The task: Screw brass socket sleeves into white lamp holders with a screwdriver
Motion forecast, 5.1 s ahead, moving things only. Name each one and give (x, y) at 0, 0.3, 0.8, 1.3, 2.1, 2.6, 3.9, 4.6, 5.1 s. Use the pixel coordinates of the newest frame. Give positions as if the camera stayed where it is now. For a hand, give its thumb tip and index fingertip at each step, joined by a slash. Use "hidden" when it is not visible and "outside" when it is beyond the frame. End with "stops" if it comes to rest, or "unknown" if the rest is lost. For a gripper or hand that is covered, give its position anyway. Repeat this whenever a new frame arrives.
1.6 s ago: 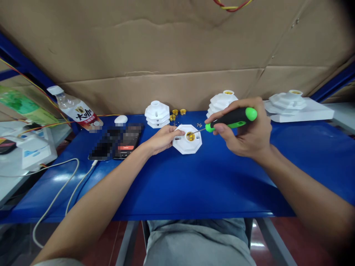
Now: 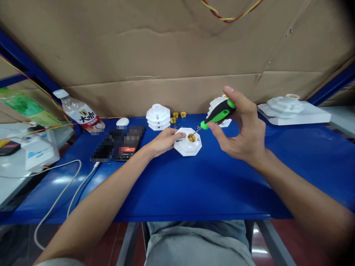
green and black screwdriver: (216, 116) (215, 116) (216, 116) (216, 118) (215, 119) (217, 119) (222, 117) (222, 118) (228, 110)
right hand: (210, 128)/(228, 92) (208, 129)/(227, 92) (206, 131)/(226, 91) (206, 131)/(224, 95) (205, 135)/(225, 95) (205, 133)/(225, 96) (207, 126)/(222, 102) (207, 122)/(214, 108) (217, 111)/(230, 100)

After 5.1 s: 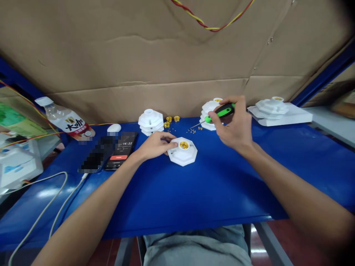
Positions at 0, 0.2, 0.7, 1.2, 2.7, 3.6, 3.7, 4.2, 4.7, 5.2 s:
green and black screwdriver: (219, 114) (211, 119) (213, 117) (212, 119) (211, 118) (203, 122) (199, 123) (195, 141) (200, 130) (199, 137)
white octagonal lamp holder with brass sleeve: (183, 151) (184, 153) (185, 154) (185, 154) (185, 154) (185, 154) (185, 154) (185, 154) (185, 137) (183, 134)
left hand: (180, 145)/(180, 142) (179, 146)/(180, 143) (178, 139)/(176, 137) (178, 137)/(178, 137) (172, 138)/(174, 131) (170, 139)/(173, 137) (169, 139)/(172, 138) (168, 138)/(170, 139) (168, 129)/(169, 131) (181, 135)/(183, 135)
right hand: (208, 115)/(220, 104) (202, 121)/(211, 112) (204, 118)/(217, 107) (203, 120)/(215, 108) (200, 124)/(214, 109) (200, 120)/(196, 119) (196, 124)/(193, 127) (187, 153)/(190, 148) (189, 135)/(193, 136) (187, 136)/(192, 136)

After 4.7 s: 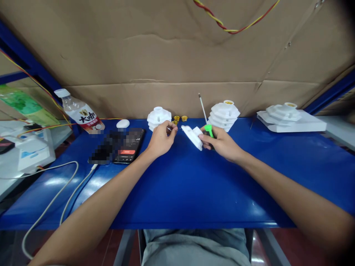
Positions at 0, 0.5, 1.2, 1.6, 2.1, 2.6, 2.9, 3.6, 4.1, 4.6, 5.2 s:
green and black screwdriver: (209, 132) (207, 138) (208, 138) (208, 139) (208, 138) (207, 137) (207, 138) (207, 139) (208, 138) (208, 138) (204, 136)
left hand: (176, 128)/(177, 130) (189, 135)/(191, 135) (190, 134)/(187, 129) (191, 135)/(186, 129) (192, 135)/(190, 136) (193, 135)/(193, 136) (192, 136)/(192, 137) (191, 138)/(191, 139) (194, 137)/(193, 138) stops

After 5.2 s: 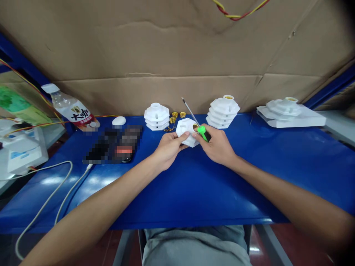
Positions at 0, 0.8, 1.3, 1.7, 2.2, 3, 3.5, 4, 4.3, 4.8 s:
green and black screwdriver: (204, 133) (202, 135) (225, 110) (279, 100) (232, 130) (223, 138) (215, 144) (213, 140) stops
left hand: (192, 131)/(193, 133) (192, 135)/(192, 134) (187, 135)/(188, 132) (188, 138)/(189, 133) (189, 137)/(190, 133) (190, 131)/(190, 130) (191, 135)/(186, 130) stops
right hand: (192, 133)/(198, 136) (192, 136)/(192, 139) (220, 112)/(226, 100) (270, 97)/(290, 89) (217, 135)/(229, 121) (207, 145)/(211, 131) (205, 153)/(202, 147) (205, 144)/(208, 135) stops

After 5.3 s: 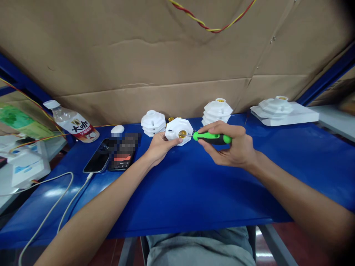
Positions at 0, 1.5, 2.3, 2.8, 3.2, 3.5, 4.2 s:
green and black screwdriver: (210, 137) (250, 104) (244, 105) (232, 114) (233, 113) (233, 112) (231, 114)
white octagonal lamp holder with brass sleeve: (179, 132) (181, 135) (188, 143) stops
left hand: (184, 140)/(181, 133) (182, 147)/(182, 138) (177, 155)/(189, 143) (184, 135)/(181, 131) (182, 130)/(180, 127) (180, 127)/(179, 131) (178, 124)/(178, 132)
right hand: (200, 144)/(204, 135) (239, 106)/(264, 92) (235, 106)/(253, 91) (219, 117)/(241, 104) (221, 116)/(245, 102) (221, 117)/(245, 103) (218, 119)/(242, 105)

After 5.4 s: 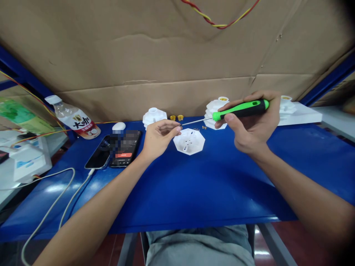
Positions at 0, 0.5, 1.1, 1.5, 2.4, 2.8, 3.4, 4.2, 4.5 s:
green and black screwdriver: (237, 111) (237, 111) (245, 104) (269, 103) (217, 138) (214, 142) (207, 144) (206, 142) (204, 148)
white octagonal lamp holder with brass sleeve: (189, 141) (189, 141) (190, 140) (177, 128) (182, 133) stops
left hand: (183, 128)/(180, 126) (183, 130)/(181, 124) (182, 147)/(187, 145) (177, 128)/(178, 131) (181, 135)/(181, 135) (181, 135)/(180, 138) (181, 136)/(180, 138) (183, 137)/(180, 138) (183, 139)/(180, 138)
right hand: (222, 119)/(250, 102) (223, 118)/(249, 102) (231, 110)/(259, 97) (248, 106)/(288, 86) (206, 144)/(211, 134) (205, 148)/(206, 141) (201, 147)/(197, 139) (203, 145)/(197, 140) (199, 149)/(195, 145)

